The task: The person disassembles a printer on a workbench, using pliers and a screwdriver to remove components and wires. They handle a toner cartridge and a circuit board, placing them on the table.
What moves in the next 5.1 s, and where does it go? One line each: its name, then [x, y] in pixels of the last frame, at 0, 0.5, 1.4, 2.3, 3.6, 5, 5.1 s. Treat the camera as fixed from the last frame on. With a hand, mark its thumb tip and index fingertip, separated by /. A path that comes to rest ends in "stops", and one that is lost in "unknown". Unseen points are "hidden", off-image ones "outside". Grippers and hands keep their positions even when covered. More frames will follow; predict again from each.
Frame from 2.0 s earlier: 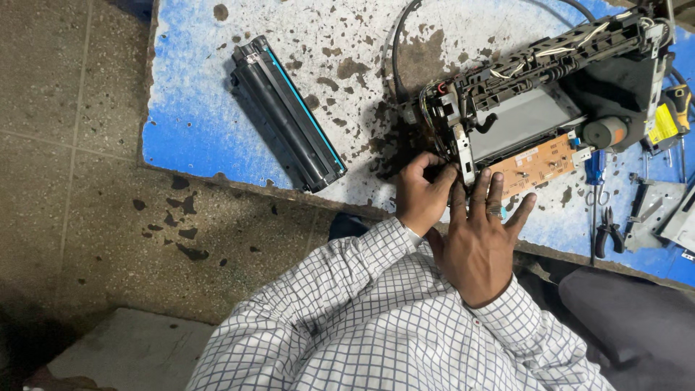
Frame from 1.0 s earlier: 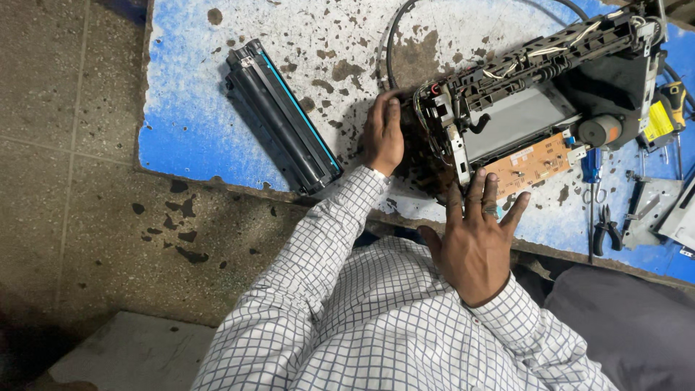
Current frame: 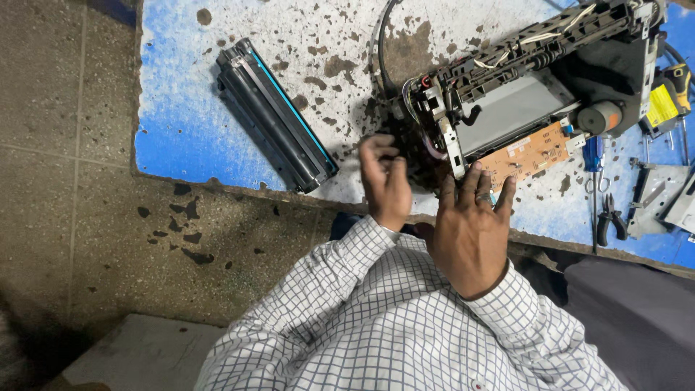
open printer chassis: [534, 85] [533, 89] [531, 93] [540, 92] [542, 93] stops
orange and green circuit board: [525, 156] [524, 159] [525, 165] [531, 166] [532, 166] stops
left hand: [397, 153]/[391, 141] [384, 93]/[392, 89] [387, 96]/[396, 95] [437, 158]/[431, 153] [395, 140]/[399, 130] [386, 93]/[398, 88] [388, 94]/[399, 89]
right hand: [435, 222]/[454, 173] [418, 227]/[451, 169] stops

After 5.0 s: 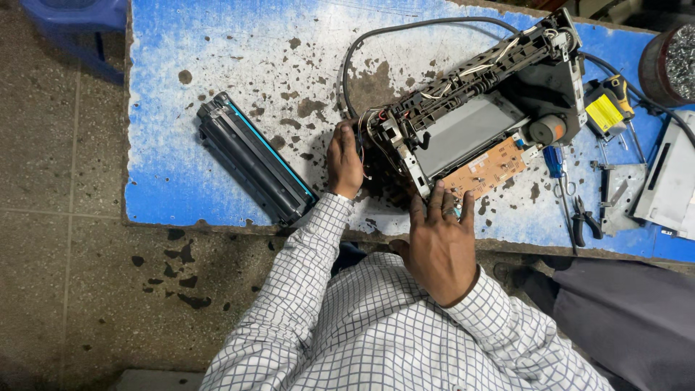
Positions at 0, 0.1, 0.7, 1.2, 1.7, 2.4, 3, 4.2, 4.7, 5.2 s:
open printer chassis: [480, 109] [482, 109] [474, 113] [460, 114] [450, 112] [441, 113] [472, 109] [438, 118] [456, 121] [454, 113]
orange and green circuit board: [484, 173] [486, 174] [489, 178] [488, 177] [479, 178] [455, 175] [512, 188] [485, 186] [489, 188] [537, 174]
left hand: [344, 128]/[357, 121] [346, 129]/[358, 121] [338, 126]/[354, 120] [332, 114]/[333, 122] [338, 97]/[336, 108] [335, 122]/[346, 118] [465, 232]/[464, 206] [386, 213]/[372, 218] [421, 228]/[405, 219] [507, 213]/[505, 175]
right hand: [390, 244]/[417, 194] [391, 245]/[416, 192] [422, 234]/[422, 195] [421, 234]/[417, 194] [420, 222]/[406, 197] [453, 237]/[460, 231] [537, 213]/[541, 204] [530, 168]/[530, 144] [537, 164]/[536, 146] [562, 164]/[563, 151]

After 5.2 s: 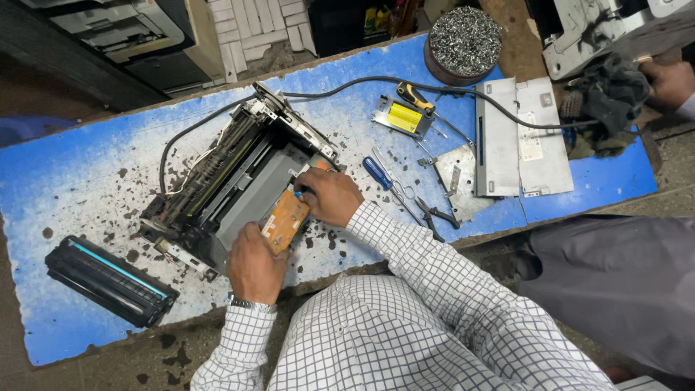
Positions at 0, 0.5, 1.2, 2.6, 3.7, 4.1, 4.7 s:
orange and green circuit board: [289, 215] [323, 236] [312, 236] [321, 236] [313, 230] [316, 243] [316, 251]
black cover with yellow label: [403, 117] [403, 117] [403, 117] [406, 119] [257, 237] [278, 216] [278, 220]
light grey printer panel: [521, 138] [521, 138] [517, 137] [524, 153] stops
left hand: [284, 255]/[257, 229] [313, 269]/[319, 249] [332, 269]/[324, 253] [320, 275]/[313, 266] [279, 244]/[226, 222] [287, 235]/[258, 193] [295, 235]/[263, 195]
right hand: [304, 200]/[300, 189] [370, 210]/[367, 200] [495, 170]/[538, 135] [424, 143]/[434, 117] [300, 271]/[279, 232] [317, 227]/[312, 207] [301, 220]/[297, 211]

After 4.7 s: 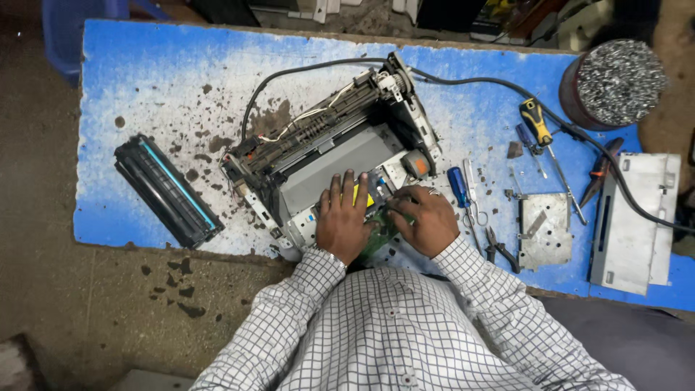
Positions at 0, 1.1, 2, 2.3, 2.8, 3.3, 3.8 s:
blue-handled screwdriver: [466, 211] [568, 206] [590, 277] [624, 251] [625, 291] [683, 285] [636, 253]
left hand: [377, 222]/[361, 172] [507, 201]/[510, 192] [562, 172]/[563, 161] [621, 223]/[620, 215] [620, 222]/[620, 219] [631, 238]/[637, 231] [464, 264]/[464, 257]
right hand: [394, 214]/[393, 203] [591, 267]/[587, 259] [618, 321]/[617, 316] [641, 293]/[638, 288] [637, 323]/[634, 318] [679, 318]/[666, 311] [587, 278]/[600, 273]

